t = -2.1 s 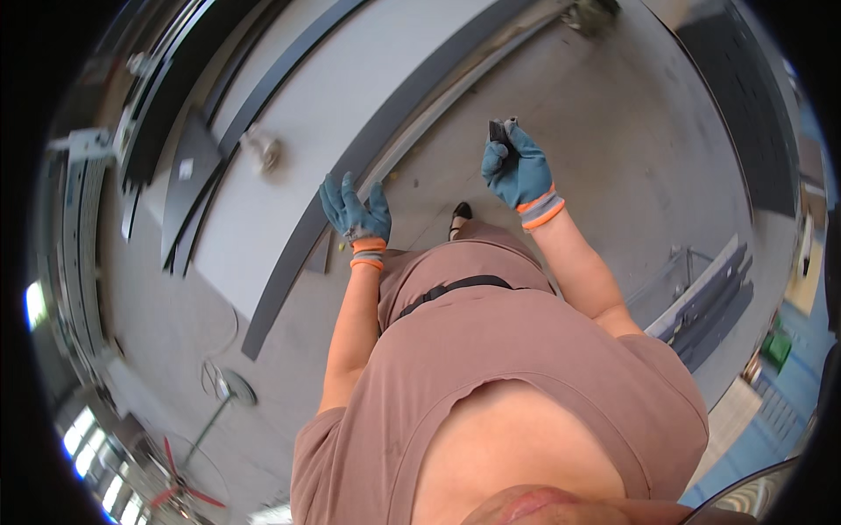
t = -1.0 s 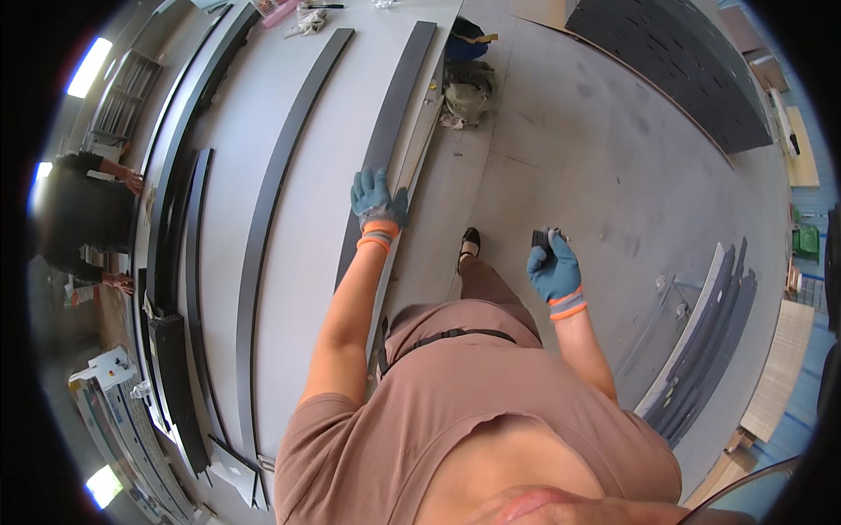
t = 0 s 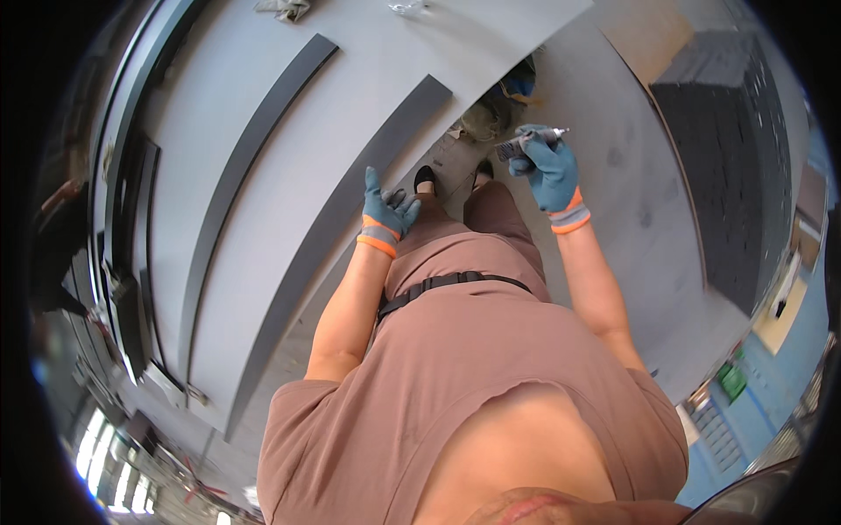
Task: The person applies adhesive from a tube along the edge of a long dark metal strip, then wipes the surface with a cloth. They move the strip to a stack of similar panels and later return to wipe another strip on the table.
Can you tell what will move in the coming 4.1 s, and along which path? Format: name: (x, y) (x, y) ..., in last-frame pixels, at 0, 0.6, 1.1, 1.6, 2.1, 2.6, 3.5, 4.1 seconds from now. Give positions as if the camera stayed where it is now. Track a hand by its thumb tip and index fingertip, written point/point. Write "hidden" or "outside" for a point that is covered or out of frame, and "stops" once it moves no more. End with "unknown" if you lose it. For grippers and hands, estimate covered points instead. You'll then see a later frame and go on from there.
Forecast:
long dark metal strip: (328, 223) (337, 228) (338, 251) (325, 260) (357, 250) (364, 250) stops
adhesive tube: (523, 143) (424, 80) (450, 95) (447, 97) (451, 100) (449, 93) (446, 99) (446, 99)
left hand: (370, 169)/(391, 189) (381, 161)/(402, 148) (411, 146)/(413, 143) (409, 143)/(418, 143) (422, 181)/(421, 171) stops
right hand: (526, 137)/(519, 132) (419, 87)/(416, 89) (442, 98)/(438, 99) (443, 99)/(439, 101) (442, 101)/(441, 107) (438, 93)/(440, 102) (435, 98)/(437, 109) (433, 102)/(437, 111)

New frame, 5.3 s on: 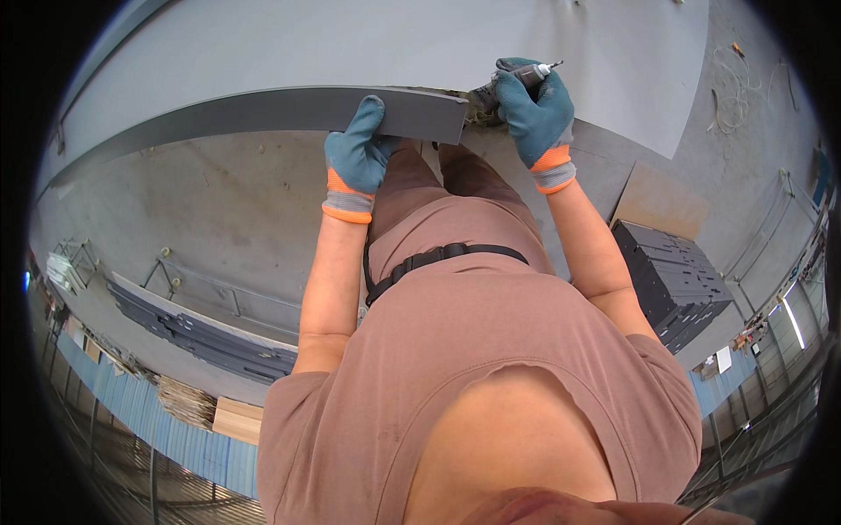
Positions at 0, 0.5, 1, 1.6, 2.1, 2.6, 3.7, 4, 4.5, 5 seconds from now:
adhesive tube: (513, 83) (482, 71) (471, 75) (507, 55) (515, 102) (503, 101) (481, 58) (511, 63) (529, 73) (515, 82)
right hand: (501, 75)/(504, 68) (479, 53)/(462, 56) (465, 62)/(448, 69) (507, 42)/(496, 41) (492, 93)/(510, 80) (477, 86)/(499, 75) (465, 55)/(478, 63) (497, 70)/(505, 77) (513, 58)/(514, 59) (512, 67)/(491, 70)

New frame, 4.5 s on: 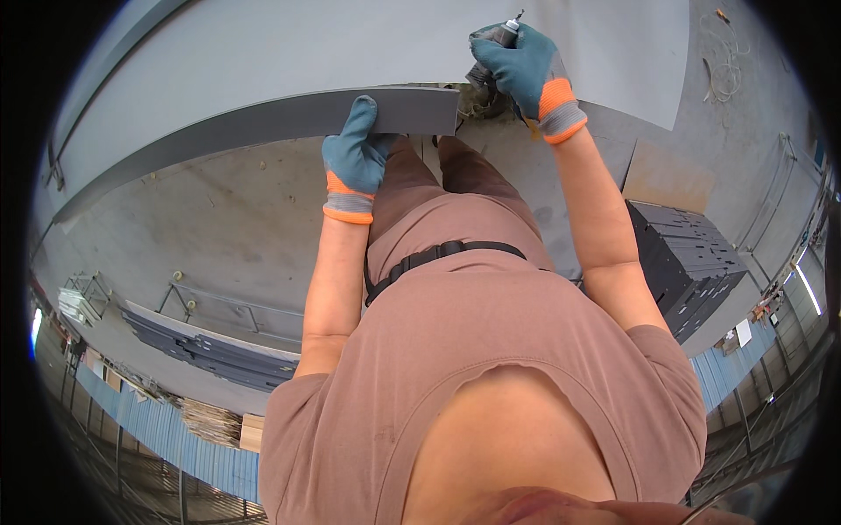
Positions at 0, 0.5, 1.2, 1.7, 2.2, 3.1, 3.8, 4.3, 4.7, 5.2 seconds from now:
adhesive tube: (494, 55) (482, 66) (458, 67) (455, 70) (455, 70) (485, 64) (523, 84) (526, 93) (522, 93) (511, 88)
right hand: (476, 43)/(479, 45) (476, 52)/(457, 58) (450, 53)/(437, 62) (445, 50)/(430, 70) (444, 49)/(430, 67) (478, 54)/(464, 55) (513, 71)/(515, 56) (516, 78)/(521, 66) (513, 77)/(516, 66) (501, 75)/(504, 63)

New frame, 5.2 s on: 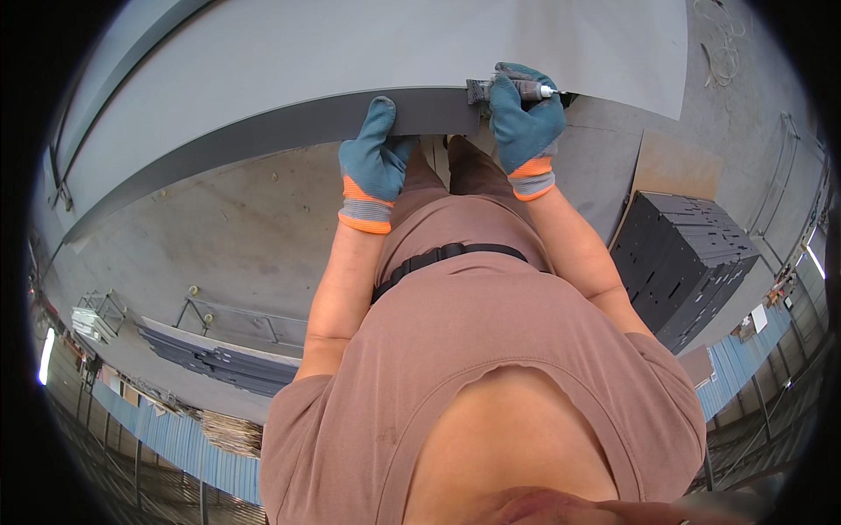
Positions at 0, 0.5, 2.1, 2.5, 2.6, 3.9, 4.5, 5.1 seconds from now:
adhesive tube: (510, 91) (524, 91) (495, 93) (504, 90) (498, 91) (483, 64) (485, 63) (463, 58)
left hand: (380, 107)/(385, 98) (377, 111)/(380, 99) (373, 117)/(377, 104) (371, 116)/(374, 104) (371, 115)/(375, 104) (361, 117)/(365, 107) stops
right hand: (500, 79)/(502, 67) (511, 81)/(514, 68) (478, 82)/(487, 74) (488, 78)/(497, 69) (481, 79)/(491, 70) (466, 57)/(474, 60) (468, 53)/(472, 59) (450, 58)/(461, 67)

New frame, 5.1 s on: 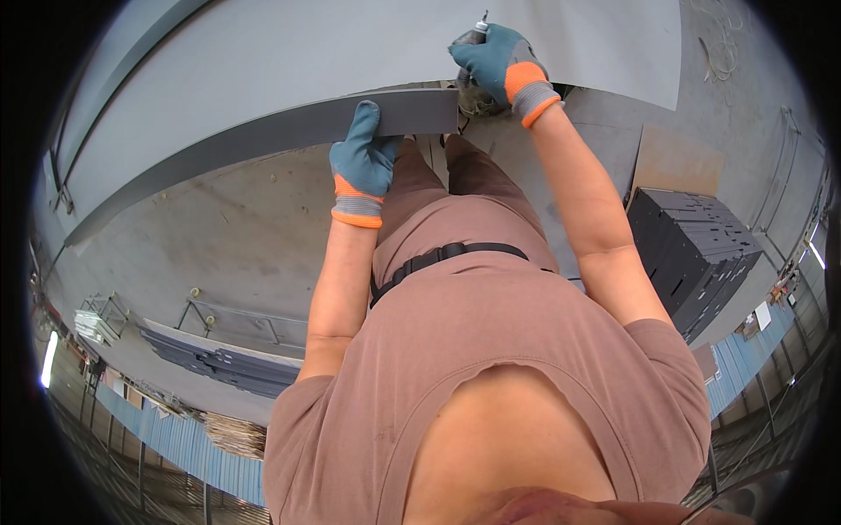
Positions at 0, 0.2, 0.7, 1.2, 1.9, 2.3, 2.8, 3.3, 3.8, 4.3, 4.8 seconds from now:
long dark metal strip: (273, 131) (270, 130) (267, 131) (255, 96) (227, 80) (218, 85) stops
adhesive tube: (470, 52) (482, 47) (470, 53) (539, 69) (595, 68) (574, 60) outside outside outside (538, 36) (594, 69)
small tube cap: hidden hidden hidden hidden hidden hidden hidden hidden outside (605, 30) (612, 54)
left hand: (365, 111)/(370, 101) (366, 109)/(369, 98) (364, 110)/(368, 100) (366, 60)/(369, 55) outside (585, 38)/(564, 22) outside outside outside (551, 30)/(540, 30) (604, 56)/(590, 55)
right hand: (458, 52)/(468, 61) (467, 43)/(476, 52) (453, 55)/(464, 61) (525, 59)/(528, 64) (593, 60)/(582, 55) (570, 52)/(561, 61) (510, 7)/(513, 16) outside outside (619, 36)/(607, 21) (626, 55)/(611, 50)

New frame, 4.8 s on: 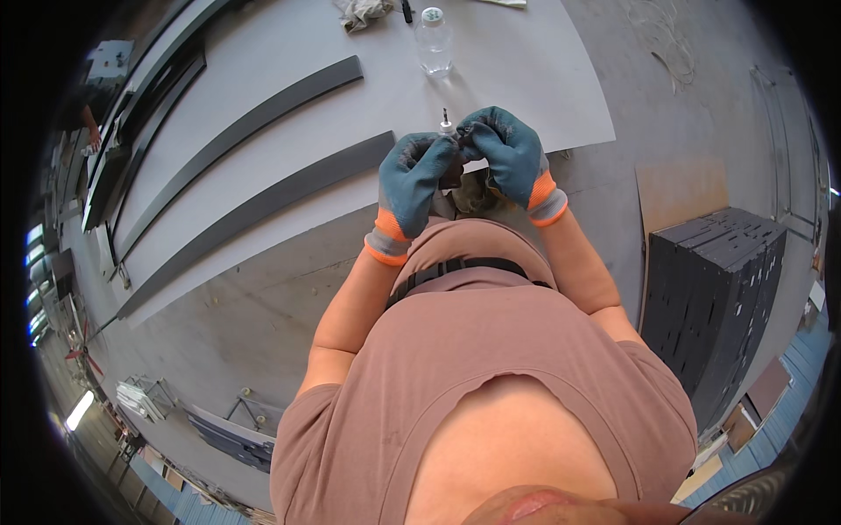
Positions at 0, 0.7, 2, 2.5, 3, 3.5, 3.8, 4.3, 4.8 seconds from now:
adhesive tube: (449, 155) (457, 154) (406, 125) (396, 129) (390, 128) (392, 130) (383, 119) stops
small tube cap: (464, 134) (469, 128) (444, 108) (432, 109) (432, 108) (419, 114) (431, 99) stops
left hand: (446, 143)/(449, 144) (446, 144)/(460, 146) (417, 135)/(403, 121) (408, 141)/(391, 125) (400, 139)/(385, 123) (399, 141)/(388, 129) (394, 129)/(380, 114) stops
right hand: (474, 128)/(463, 131) (474, 133)/(468, 126) (456, 101)/(448, 102) (442, 105)/(442, 103) (442, 104)/(441, 102) (427, 106)/(427, 106) (439, 84)/(431, 93) (431, 89)/(423, 96) (435, 91)/(424, 96)

